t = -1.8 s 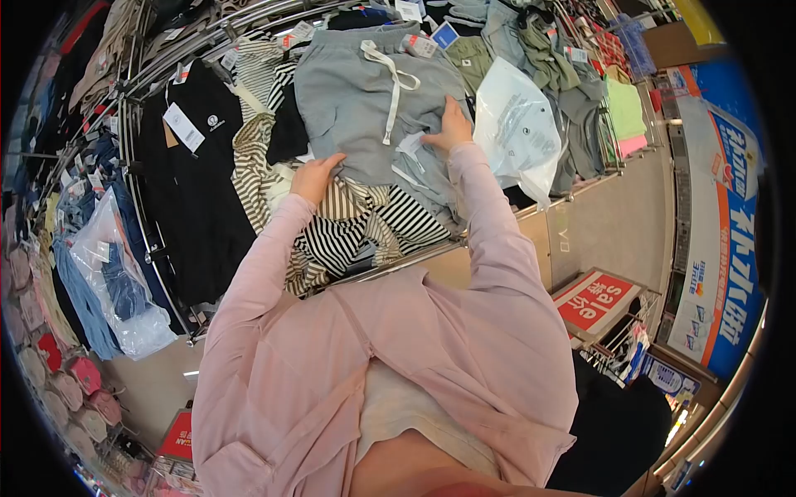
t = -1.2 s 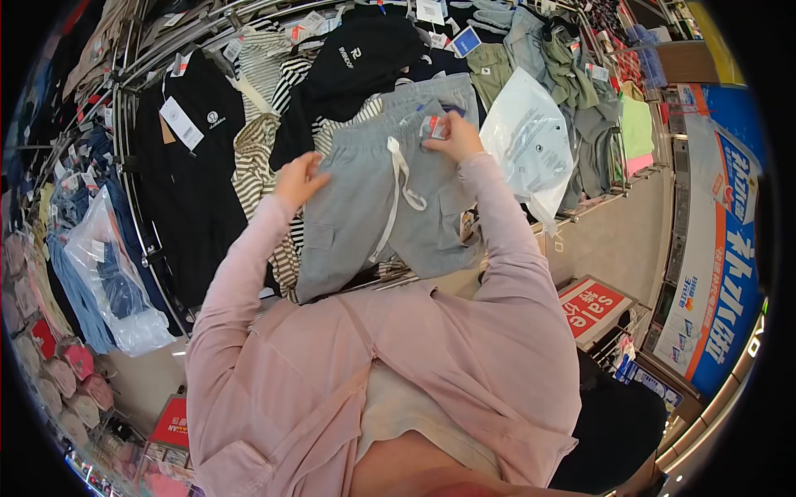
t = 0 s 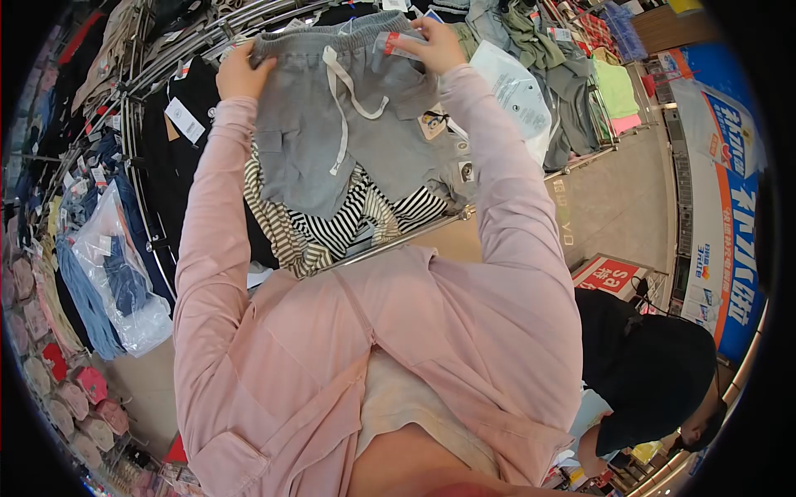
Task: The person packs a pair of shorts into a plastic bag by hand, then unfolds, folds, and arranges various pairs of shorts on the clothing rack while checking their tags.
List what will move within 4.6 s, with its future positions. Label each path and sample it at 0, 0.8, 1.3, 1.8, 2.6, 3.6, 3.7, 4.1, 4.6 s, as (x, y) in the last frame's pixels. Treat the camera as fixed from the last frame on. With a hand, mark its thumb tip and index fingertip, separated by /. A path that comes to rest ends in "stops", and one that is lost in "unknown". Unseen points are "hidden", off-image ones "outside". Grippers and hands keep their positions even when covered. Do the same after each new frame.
light gray drawstring shorts: (346, 112) (350, 121) (343, 121) (308, 98) (102, 460) (106, 336) (133, 331) (167, 335) (167, 70)
left hand: (277, 63)/(264, 48) (302, 119)/(297, 103) (298, 76)/(282, 69) (236, 71)/(234, 63) unknown
right hand: (401, 41)/(411, 28) (366, 71)/(358, 78) (374, 59)/(389, 46) (370, 26)/(376, 16) unknown

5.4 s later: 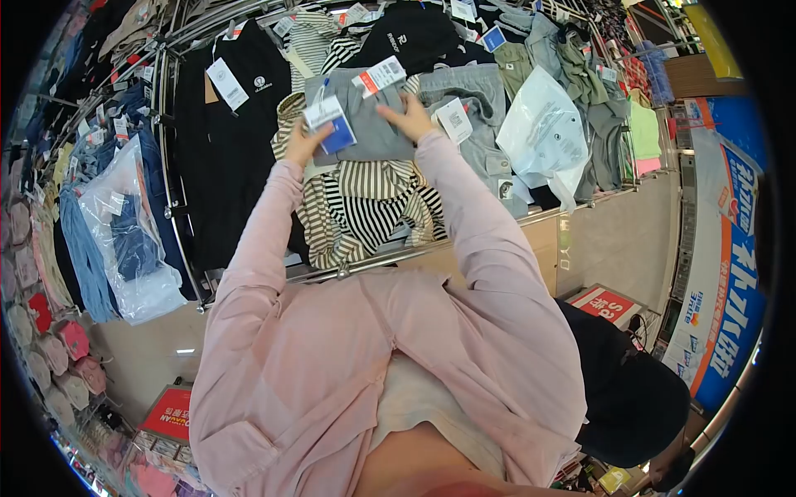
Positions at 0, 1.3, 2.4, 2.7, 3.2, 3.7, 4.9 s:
light gray drawstring shorts: (361, 118) (345, 173) (610, 219) (636, 199) (589, 141) (556, 142) (574, 153)
translucent plastic bag: (545, 134) (545, 134) (553, 133) (602, 146) (556, 86) (463, 82) (510, 85)
left hand: (333, 137)/(310, 118) (339, 181)/(337, 160) (541, 161)/(537, 170) (575, 129)/(598, 123) (533, 79)/(565, 62) (410, 128)/(394, 103) (493, 119)/(485, 120)
right hand: (381, 121)/(395, 100) (380, 207)/(388, 172) (624, 254)/(620, 242) (653, 230)/(651, 211) (611, 165)/(605, 165) (584, 144)/(577, 146) (596, 171)/(590, 172)

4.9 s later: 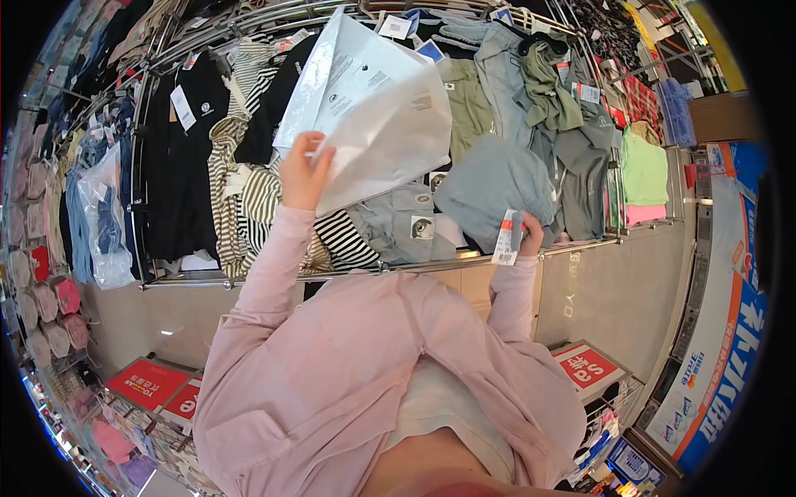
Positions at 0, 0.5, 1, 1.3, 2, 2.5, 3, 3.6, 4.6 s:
light gray drawstring shorts: (495, 189) (411, 195) (420, 181) (406, 193) (390, 220) (399, 220) (416, 216) (437, 224) (479, 221)
translucent plastic bag: (361, 106) (362, 105) (361, 121) (364, 127) (355, 124) (322, 131) (341, 118) (359, 124) (362, 104)
left hand: (334, 148)/(330, 149) (350, 159)/(349, 154) (322, 199)/(318, 188) (351, 215)/(350, 195) (350, 210)/(347, 195) (414, 154)/(412, 131) (409, 183)/(385, 175) (344, 205)/(356, 195) (367, 183)/(379, 145)
right hand: (526, 214)/(516, 215) (441, 235)/(426, 181) (425, 208)/(421, 162) (417, 210)/(412, 169) (411, 232)/(391, 181) (391, 224)/(370, 202) (429, 217)/(414, 178) (466, 212)/(447, 189) (522, 237)/(507, 244)

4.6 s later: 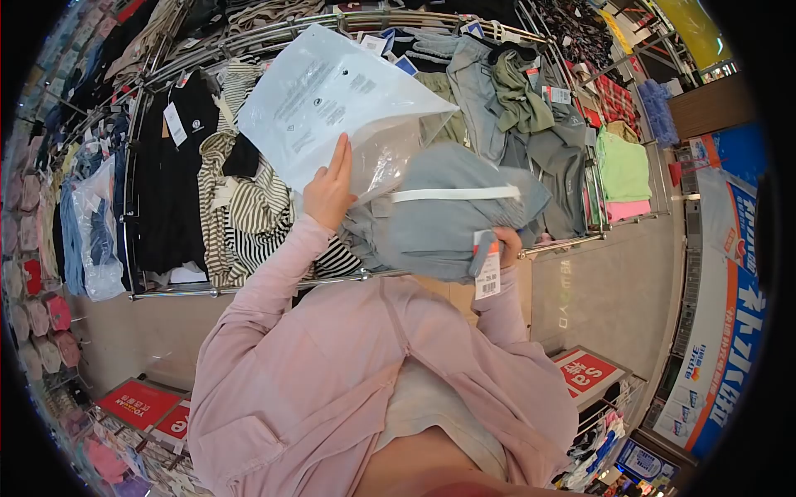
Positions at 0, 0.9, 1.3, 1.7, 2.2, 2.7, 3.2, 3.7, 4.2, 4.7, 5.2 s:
light gray drawstring shorts: (450, 214) (371, 126) (375, 133) (369, 132) (379, 140) (357, 109) (359, 107) (341, 113) (336, 123) (344, 116) (347, 115)
translucent plastic bag: (336, 109) (348, 130) (361, 133) (379, 111) (392, 121) (363, 122) (371, 123) (356, 123) (350, 125) (352, 129) (354, 136)
left hand: (343, 184)/(353, 147) (373, 216)/(389, 178) (412, 223)/(435, 188) (381, 240)/(367, 210) (332, 191)/(335, 166) (346, 234)/(345, 221) (343, 105)/(342, 88) (404, 238)/(411, 228) (322, 135)/(292, 136) (319, 142)/(324, 141) (334, 210)/(318, 194)
right hand: (494, 227)/(480, 234) (403, 146)/(391, 137) (414, 135)/(411, 118) (361, 160)/(339, 151) (379, 165)/(371, 143) (350, 129)/(332, 118) (387, 175)/(387, 160) (360, 123)/(367, 113) (348, 130)/(372, 120) (380, 124)/(389, 119) (382, 161)/(389, 156)

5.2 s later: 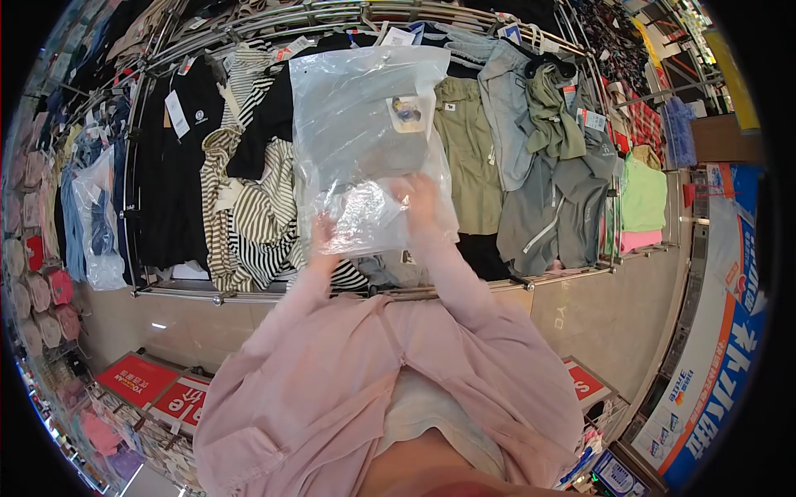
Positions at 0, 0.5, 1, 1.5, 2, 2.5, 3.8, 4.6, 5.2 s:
light gray drawstring shorts: (364, 124) (379, 150) (382, 149) (385, 158) (380, 160) (380, 166) (178, 194) (171, 176) (171, 176)
translucent plastic bag: (371, 149) (385, 177) (386, 183) (386, 182) (383, 184) (379, 191) (184, 199) (172, 192) (172, 192)
translucent plastic bag: (469, 193) (469, 193) (469, 193) (469, 193) (469, 193) (469, 193) (469, 193) (389, 165) (276, 203)
left hand: (345, 231)/(328, 209) (313, 277)/(308, 268) (339, 271)/(339, 278) (336, 271)/(333, 291) (317, 276)/(313, 290) (297, 276)/(290, 273) (137, 222)/(129, 202) (218, 193)/(211, 174) (217, 160)/(213, 146)
right hand: (399, 181)/(407, 173) (429, 284)/(419, 276) (418, 272)/(435, 253) (354, 297)/(347, 288) (368, 296)/(363, 286) (446, 270)/(447, 246) (183, 216)/(189, 166) (316, 210)/(332, 201) (252, 297)/(260, 289)

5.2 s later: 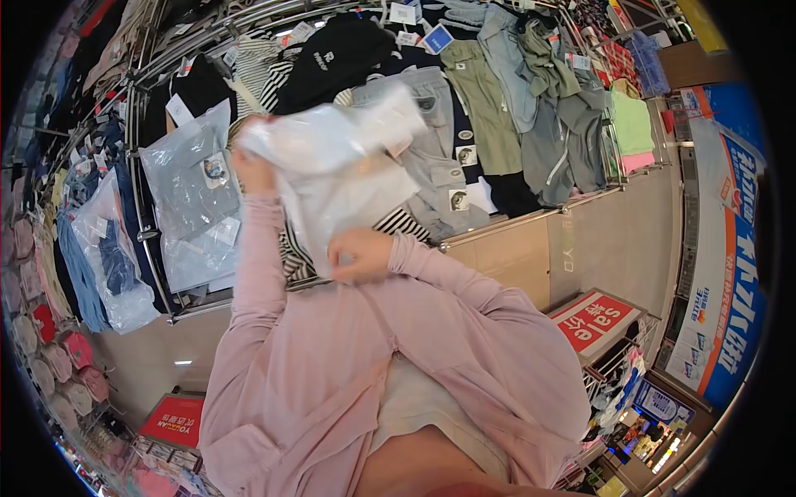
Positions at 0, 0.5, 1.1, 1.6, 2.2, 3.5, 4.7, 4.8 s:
translucent plastic bag: (338, 168) (328, 133) (359, 101) stops
dark gray-green drawstring shorts: (581, 134) (581, 134) (583, 133) (562, 66) (446, 104) (400, 173) (403, 216) (404, 222)
left hand: (261, 139)/(253, 126) (262, 120)/(252, 120) (337, 119)/(287, 101) (397, 97)/(368, 83) (450, 130)/(433, 130) (347, 169)/(357, 125) (426, 196)/(434, 183) (429, 210)/(440, 198)
right hand: (337, 266)/(343, 256) (385, 166)/(399, 152) (568, 116)/(569, 115) (536, 116)/(532, 110) (487, 94)/(508, 91) (480, 192)/(478, 169) (490, 198)/(490, 146) (467, 205)/(452, 157)

